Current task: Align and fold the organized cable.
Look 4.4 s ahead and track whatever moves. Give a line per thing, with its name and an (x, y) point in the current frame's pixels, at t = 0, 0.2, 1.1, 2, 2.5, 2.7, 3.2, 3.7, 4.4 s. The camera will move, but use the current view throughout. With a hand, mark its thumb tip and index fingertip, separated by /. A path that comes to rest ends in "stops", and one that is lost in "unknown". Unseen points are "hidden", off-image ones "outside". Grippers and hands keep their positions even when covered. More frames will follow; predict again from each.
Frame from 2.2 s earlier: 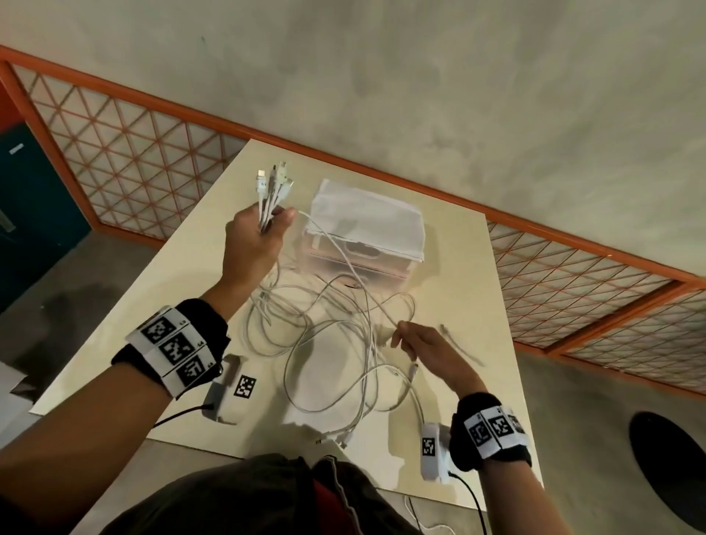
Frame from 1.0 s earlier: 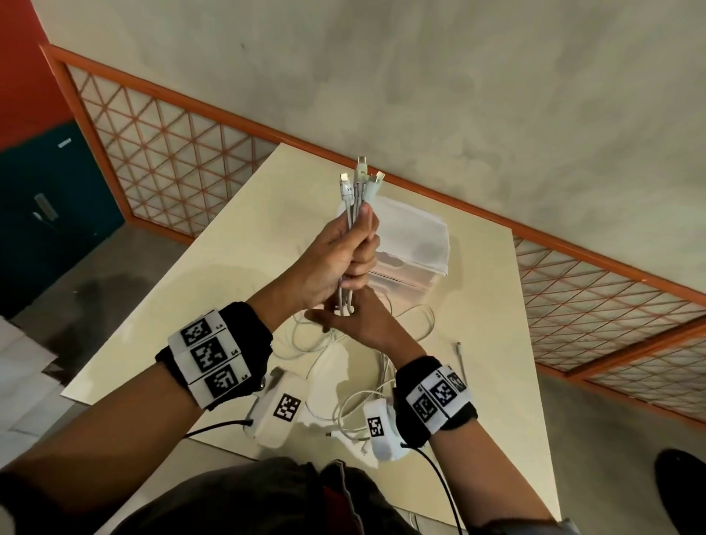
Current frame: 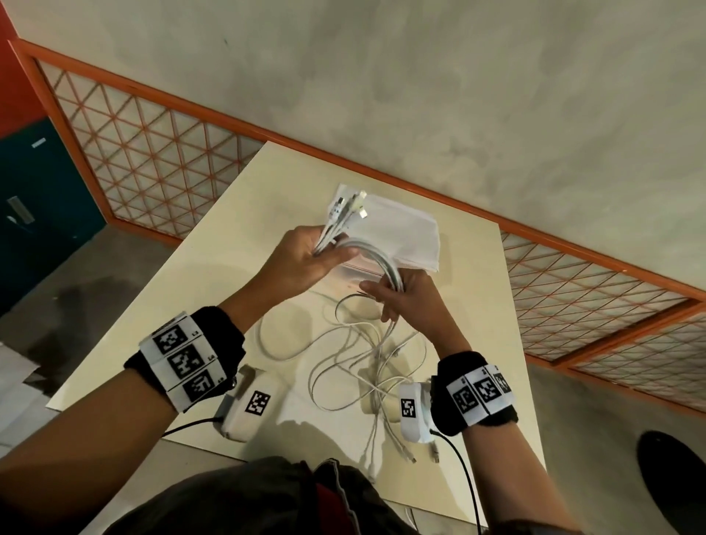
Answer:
bundle of white USB cables: (381, 259) (379, 241) (363, 306) (379, 331) (404, 293) (400, 269) (375, 323) (327, 383) (316, 362)
left hand: (357, 248)/(336, 265) (345, 217)/(340, 230) (322, 252)/(317, 251) (353, 237)/(359, 260) (386, 259)/(381, 282) (356, 219)/(350, 246) (355, 285)/(331, 298) (314, 367)/(297, 361) (341, 306)/(331, 319)
right hand: (362, 284)/(378, 300) (378, 301)/(394, 311) (427, 280)/(444, 313) (427, 307)/(427, 333) (402, 302)/(417, 318) (428, 317)/(447, 333) (437, 366)/(458, 362) (391, 357)/(408, 374) (385, 280)/(386, 282)

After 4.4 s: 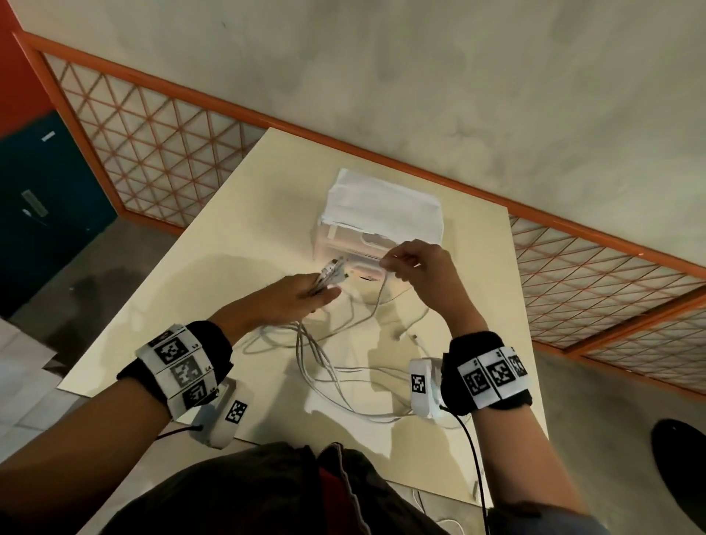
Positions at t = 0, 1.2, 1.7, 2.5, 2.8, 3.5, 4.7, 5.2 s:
bundle of white USB cables: (314, 344) (331, 309) (330, 307) (330, 302) (333, 301) (333, 304) (341, 307) (341, 309)
left hand: (339, 289)/(329, 301) (348, 244)/(358, 263) (348, 237)/(364, 244) (327, 222)/(336, 232) (344, 237)/(351, 251) (350, 231)/(361, 240) (364, 237)/(377, 256) (371, 240)/(386, 241)
right hand: (384, 262)/(384, 265) (359, 228)/(365, 219) (362, 225)/(360, 201) (369, 215)/(381, 209) (366, 206)/(372, 200) (365, 214)/(362, 194) (384, 224)/(387, 215) (390, 215)/(396, 210)

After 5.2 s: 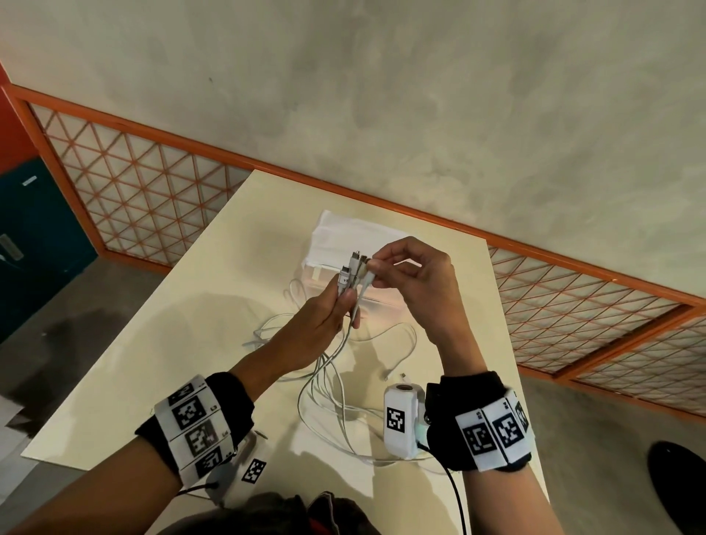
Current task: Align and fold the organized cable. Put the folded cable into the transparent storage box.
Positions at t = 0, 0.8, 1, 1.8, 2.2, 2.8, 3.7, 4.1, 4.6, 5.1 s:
bundle of white USB cables: (325, 360) (321, 363) (321, 361) (320, 355) (323, 363) (331, 324) (353, 327) (354, 298) (354, 285) (369, 285)
left hand: (353, 288)/(368, 288) (359, 296)/(349, 303) (355, 294)/(345, 301) (346, 283)/(348, 305) (360, 289)/(361, 321) (337, 238)/(340, 266) (351, 345)/(332, 326) (331, 287)/(304, 283) (310, 238)/(286, 243) (357, 283)/(348, 286)
right hand: (371, 264)/(376, 259) (357, 275)/(354, 273) (353, 276)/(363, 271) (363, 272)/(367, 262) (359, 267)/(362, 260) (311, 341)/(312, 350) (351, 329)/(379, 331) (365, 317)/(396, 279) (388, 346)/(383, 350) (355, 288)/(367, 241)

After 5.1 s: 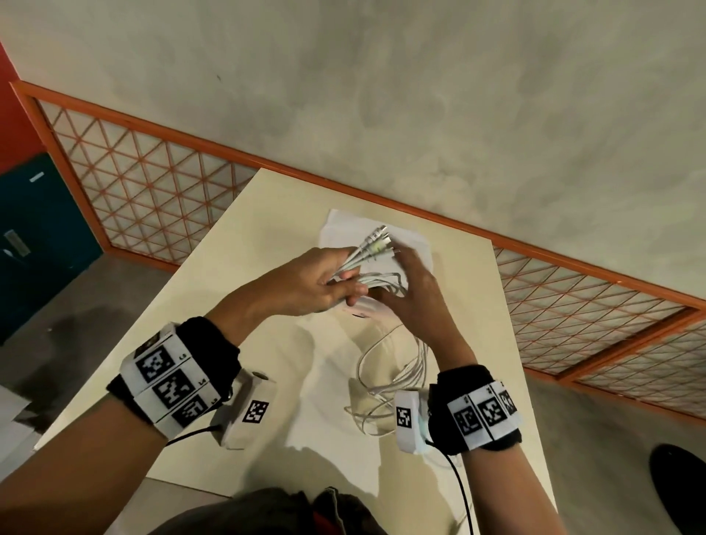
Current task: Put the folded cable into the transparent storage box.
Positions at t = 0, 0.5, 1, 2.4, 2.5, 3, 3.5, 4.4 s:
bundle of white USB cables: (381, 285) (356, 282) (354, 316) (321, 334) (325, 327) (329, 313) (334, 282) (362, 275)
left hand: (369, 282)/(362, 285) (301, 248)/(284, 248) (366, 344)/(364, 313) (340, 235)/(341, 265) (345, 234)/(342, 266) (317, 213)/(318, 239) (307, 221)/(314, 242) (354, 252)/(338, 294)
right hand: (366, 288)/(378, 240) (395, 330)/(406, 348) (364, 299)/(359, 330) (377, 312)/(381, 291) (340, 312)/(336, 309) (321, 298)/(317, 324) (337, 261)/(344, 304) (365, 249)/(378, 280)

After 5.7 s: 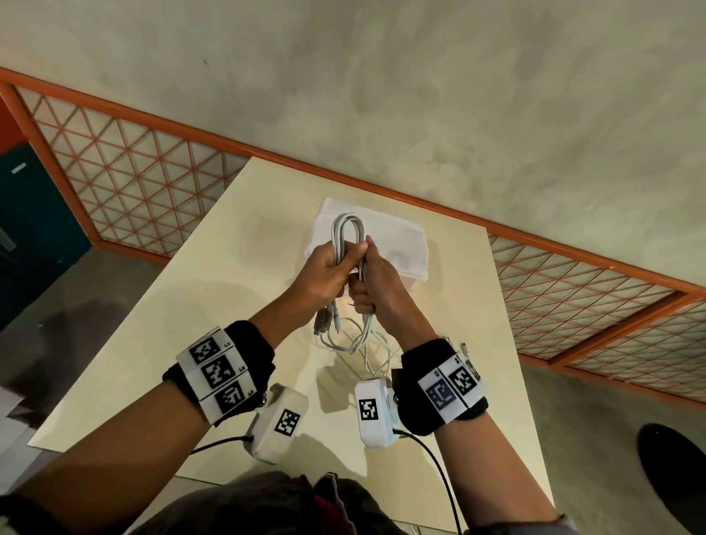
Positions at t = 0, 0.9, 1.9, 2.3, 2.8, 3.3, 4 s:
bundle of white USB cables: (353, 276) (317, 275) (339, 310) (352, 315) (355, 325) (368, 316) (375, 300)
left hand: (362, 240)/(359, 266) (275, 206)/(287, 222) (343, 219)/(338, 248) (351, 212)/(348, 236) (376, 236)/(366, 260) (393, 274)/(400, 303) (381, 274)/(372, 305)
right hand: (369, 235)/(336, 256) (321, 291)/(318, 270) (374, 307)/(358, 299) (383, 312)/(371, 310) (380, 324)/(373, 322) (377, 319)/(397, 292) (403, 310)/(407, 328)

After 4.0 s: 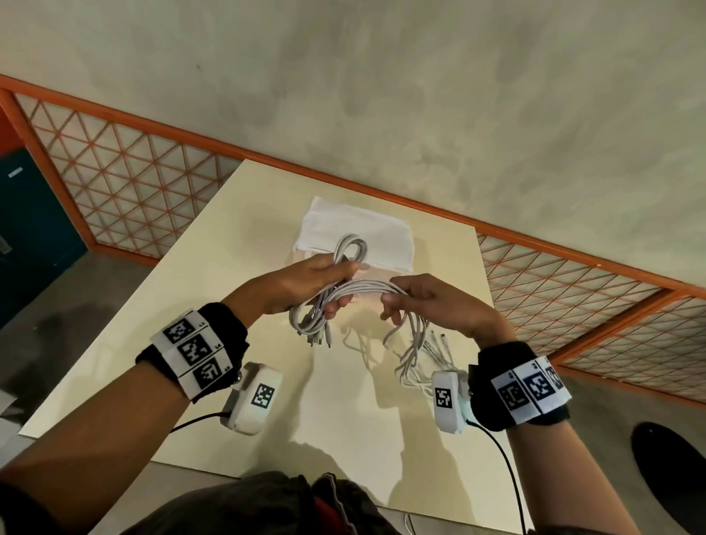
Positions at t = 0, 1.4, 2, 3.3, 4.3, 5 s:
bundle of white USB cables: (355, 287) (374, 282) (363, 245) (360, 222) (361, 231) (349, 264)
left hand: (360, 262)/(352, 292) (391, 295)/(362, 319) (359, 244)/(340, 278) (343, 149)/(347, 192) (369, 210)/(355, 249) (368, 226)/(372, 242)
right hand: (382, 296)/(386, 314) (380, 240)/(398, 258) (391, 259)/(385, 263) (367, 280)/(385, 309) (404, 211)/(386, 233) (369, 222)/(346, 230)

